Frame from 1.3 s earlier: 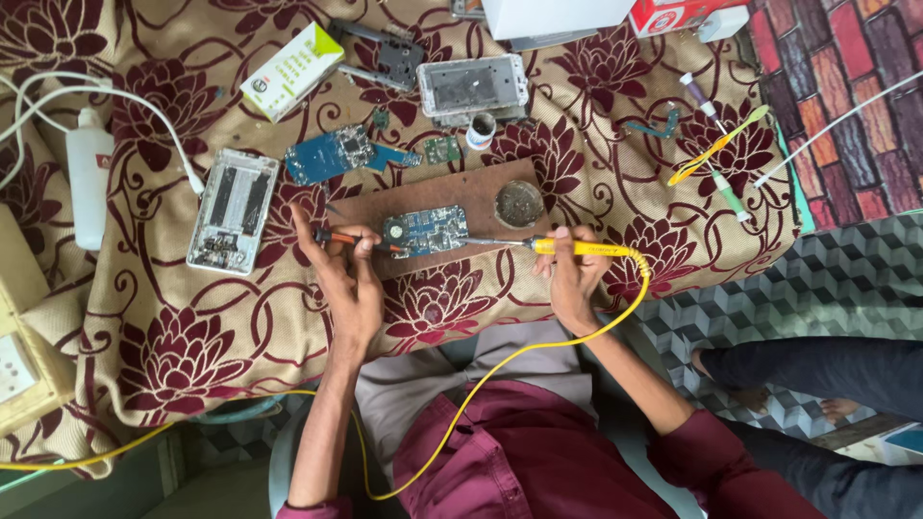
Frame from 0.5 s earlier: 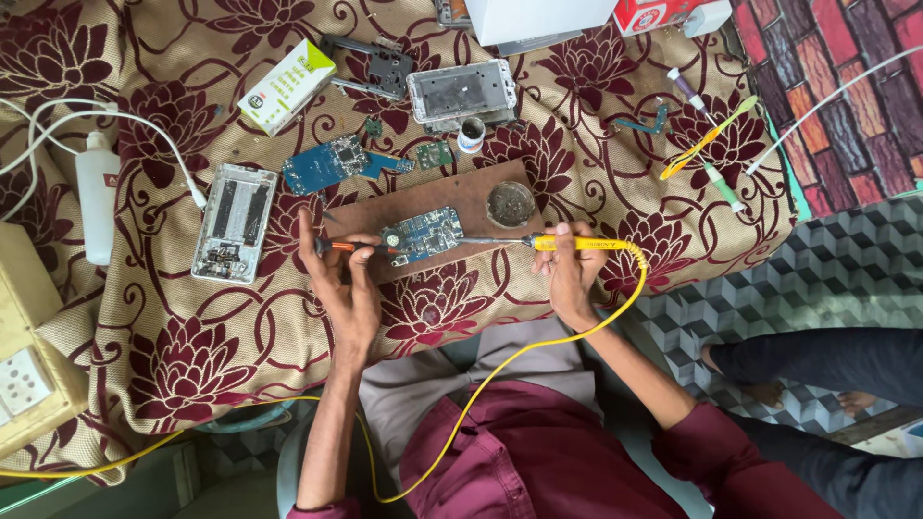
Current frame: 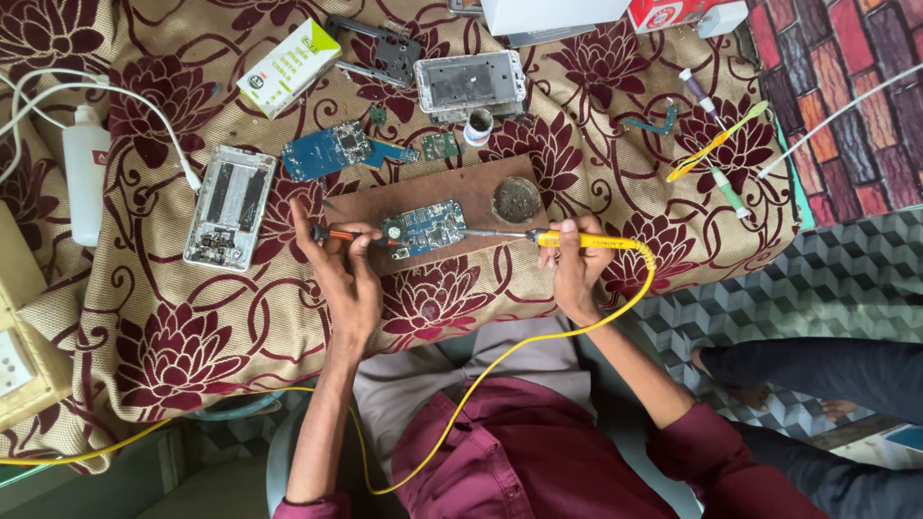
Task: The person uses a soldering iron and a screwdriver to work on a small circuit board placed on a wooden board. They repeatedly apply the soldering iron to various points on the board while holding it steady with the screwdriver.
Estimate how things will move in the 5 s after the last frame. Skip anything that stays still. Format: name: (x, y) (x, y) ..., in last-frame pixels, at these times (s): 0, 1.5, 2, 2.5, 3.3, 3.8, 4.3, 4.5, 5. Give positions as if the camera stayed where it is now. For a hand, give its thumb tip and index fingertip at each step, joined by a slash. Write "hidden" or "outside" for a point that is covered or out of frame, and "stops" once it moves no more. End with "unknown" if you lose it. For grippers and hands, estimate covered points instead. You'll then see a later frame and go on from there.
yellow soldering iron: (567, 239) (523, 203) (528, 210) (525, 198) (507, 190) (513, 182) (539, 185) (545, 194) (546, 205)
right hand: (566, 223)/(556, 235) (485, 196)/(515, 214) (489, 197)/(518, 218) (474, 203)/(498, 207) (480, 206)/(487, 200) (486, 195)/(508, 207) (506, 203)/(510, 197) (515, 201)/(518, 199) (512, 209)/(526, 202)

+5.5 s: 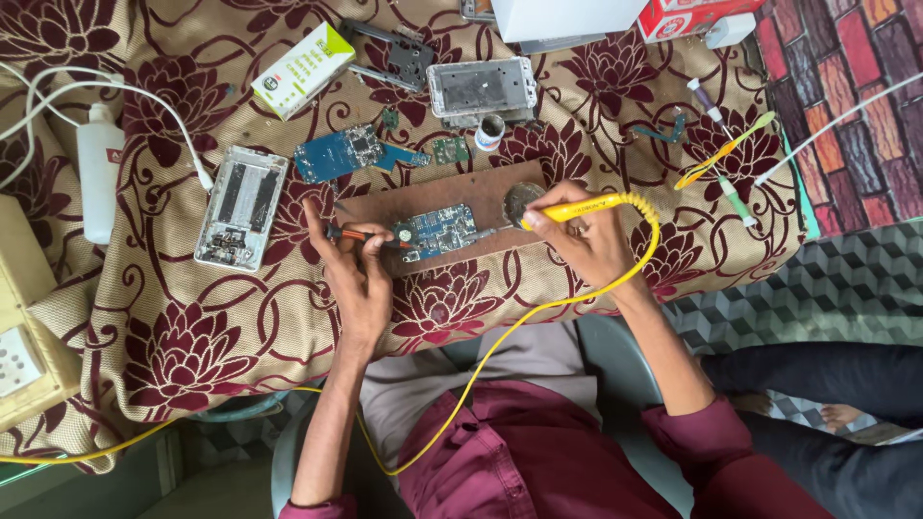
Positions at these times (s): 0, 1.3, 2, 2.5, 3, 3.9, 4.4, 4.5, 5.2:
yellow soldering iron: (560, 212) (553, 205) (544, 193) (549, 218) (551, 220) (579, 219) (538, 231) (533, 239) (518, 255)
right hand: (533, 219)/(535, 214) (521, 217)/(522, 214) (512, 212)/(520, 209) (513, 212)/(519, 223) (539, 206)/(529, 217) (573, 204)/(574, 226) (526, 223)/(520, 235) (519, 231)/(517, 238) (499, 250)/(503, 241)

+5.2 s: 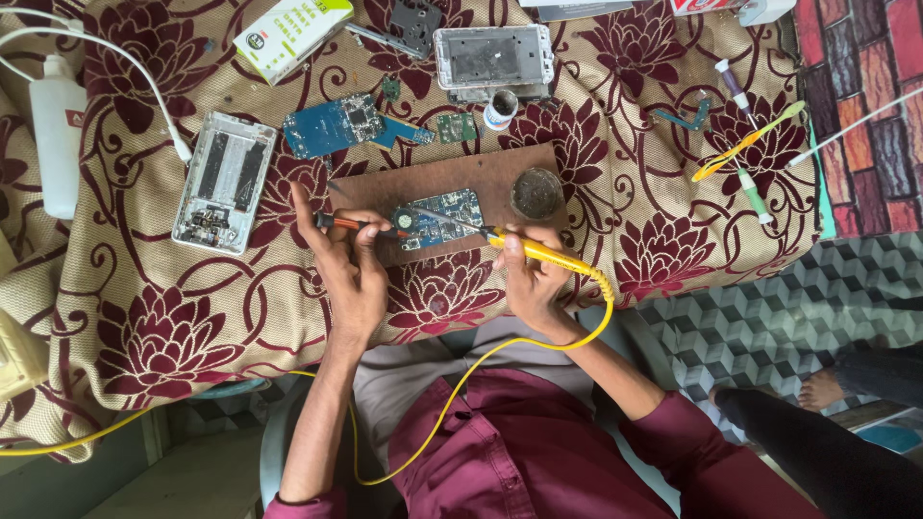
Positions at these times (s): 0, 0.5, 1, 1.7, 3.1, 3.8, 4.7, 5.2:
yellow soldering iron: (528, 248) (524, 252) (521, 259) (522, 253) (516, 253) (511, 269) (509, 260) (510, 268)
right hand: (508, 241)/(512, 232) (504, 243)/(507, 233) (501, 251)/(508, 244) (502, 245)/(506, 240) (495, 246)/(502, 239) (485, 258)/(502, 251) (486, 251)/(499, 244) (487, 255)/(501, 252)

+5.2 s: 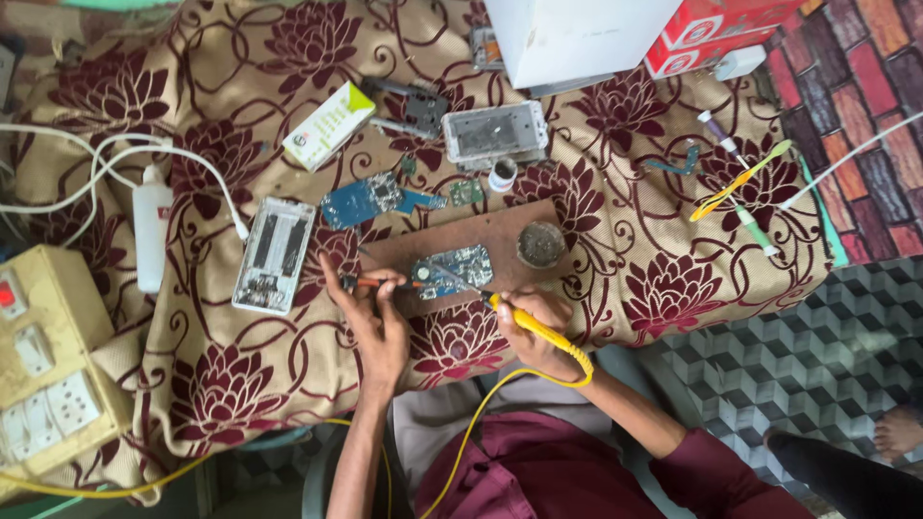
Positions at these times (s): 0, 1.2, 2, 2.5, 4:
yellow soldering iron: (522, 317) (522, 316) (503, 345) stops
right hand: (499, 307)/(513, 303) (498, 307)/(512, 301) (484, 330)/(492, 323) (478, 334)/(481, 322) (484, 329)/(490, 322)

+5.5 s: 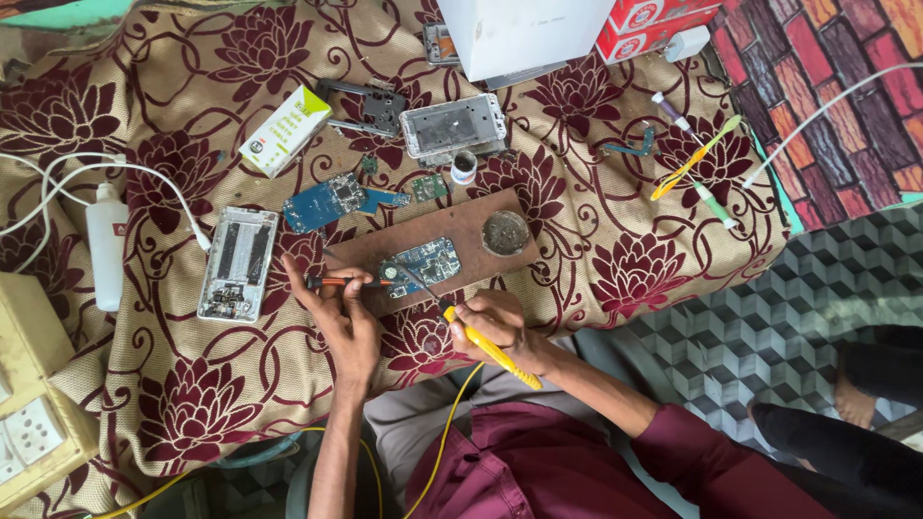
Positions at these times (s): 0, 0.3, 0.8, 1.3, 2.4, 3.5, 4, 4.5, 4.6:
yellow soldering iron: (473, 334) (472, 334) (539, 306) (607, 255) (597, 245) (595, 249) (602, 242) (611, 235) (612, 232)
right hand: (453, 322)/(458, 315) (451, 323)/(455, 314) (519, 295)/(530, 290) (593, 237)/(597, 248) (583, 227)/(591, 249) (581, 229)/(590, 249) (589, 224)/(594, 243) (602, 219)/(606, 238) (604, 215)/(607, 236)

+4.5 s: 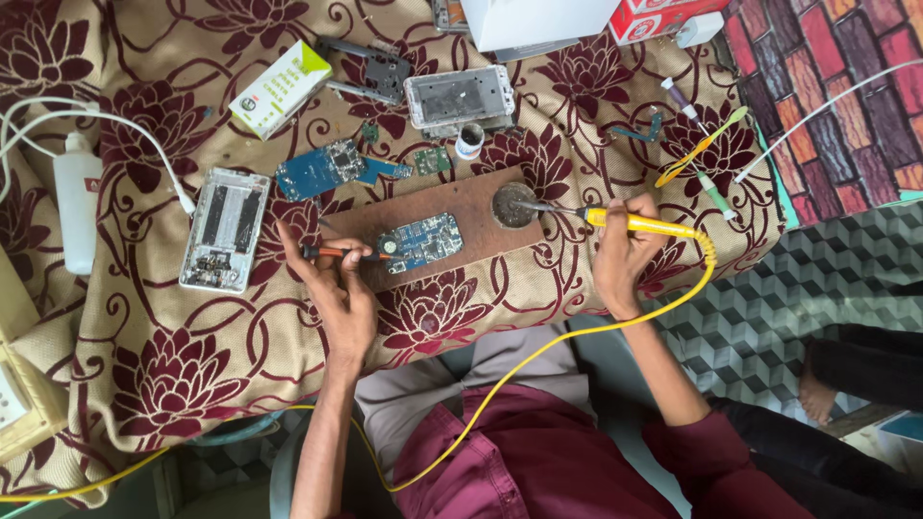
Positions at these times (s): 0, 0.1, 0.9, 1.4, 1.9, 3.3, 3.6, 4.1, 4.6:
yellow soldering iron: (620, 221) (622, 218) (601, 230) (596, 233) (585, 246) (600, 241) (571, 254) (555, 261) (549, 254)
right hand: (612, 204)/(614, 223) (615, 200)/(616, 222) (592, 211)/(596, 229) (583, 215)/(587, 235) (572, 224)/(579, 243) (596, 221)/(597, 240) (572, 247)/(559, 240) (550, 252)/(541, 251) (541, 249)/(532, 244)

